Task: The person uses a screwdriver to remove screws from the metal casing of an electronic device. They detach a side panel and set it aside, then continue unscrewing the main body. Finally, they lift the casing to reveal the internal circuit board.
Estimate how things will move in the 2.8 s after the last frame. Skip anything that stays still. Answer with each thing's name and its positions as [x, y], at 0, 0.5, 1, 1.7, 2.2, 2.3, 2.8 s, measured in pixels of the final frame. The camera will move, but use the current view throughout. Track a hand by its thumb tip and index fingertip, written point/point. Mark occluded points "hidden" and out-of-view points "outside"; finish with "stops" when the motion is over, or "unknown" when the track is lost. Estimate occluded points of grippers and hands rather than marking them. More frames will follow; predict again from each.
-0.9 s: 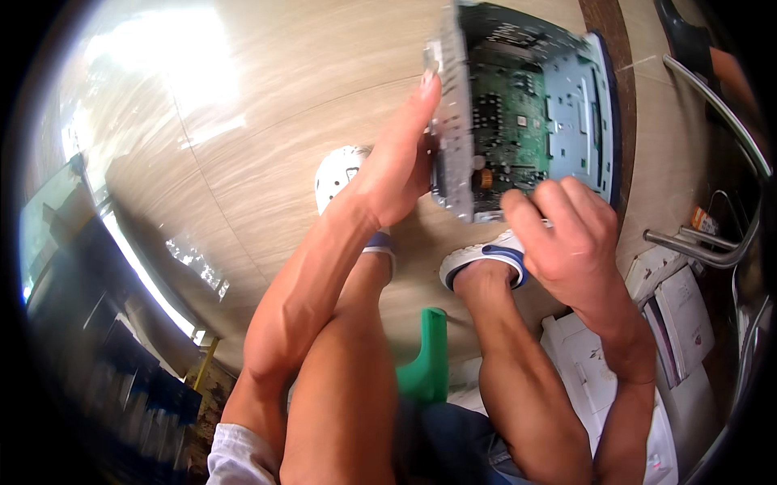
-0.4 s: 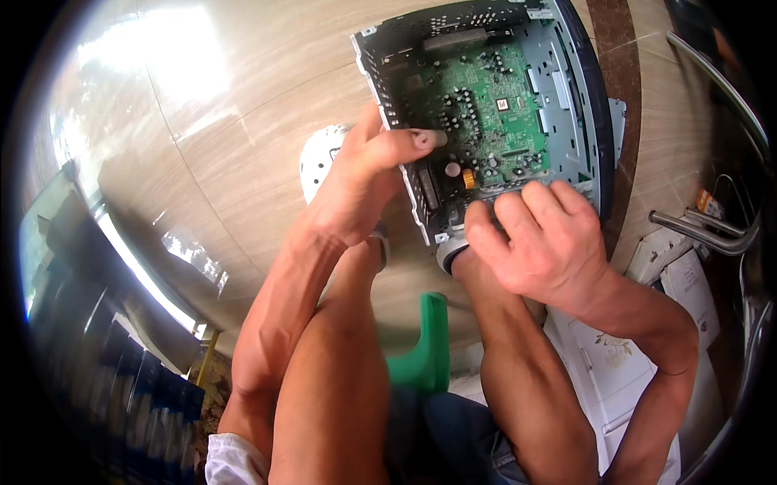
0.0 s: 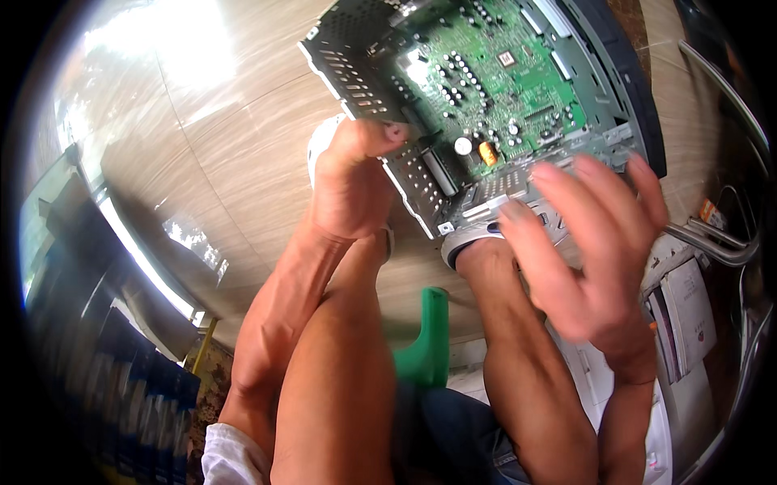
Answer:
open metal car stereo casing with green circuit board: [486, 103] [506, 119] [490, 124] [464, 121] [464, 118] [471, 118] [453, 108]
left hand: [381, 125]/[418, 106] [407, 153]/[431, 134] [413, 150]/[435, 127] [408, 142]/[428, 112] [410, 145]/[428, 112] [418, 146]/[434, 112] [381, 134]/[399, 121]
right hand: [538, 225]/[526, 207] [655, 200]/[676, 170] [653, 185]/[654, 167] [613, 173]/[616, 163] [599, 171]/[616, 165] [600, 174]/[615, 168] [610, 176]/[615, 171]

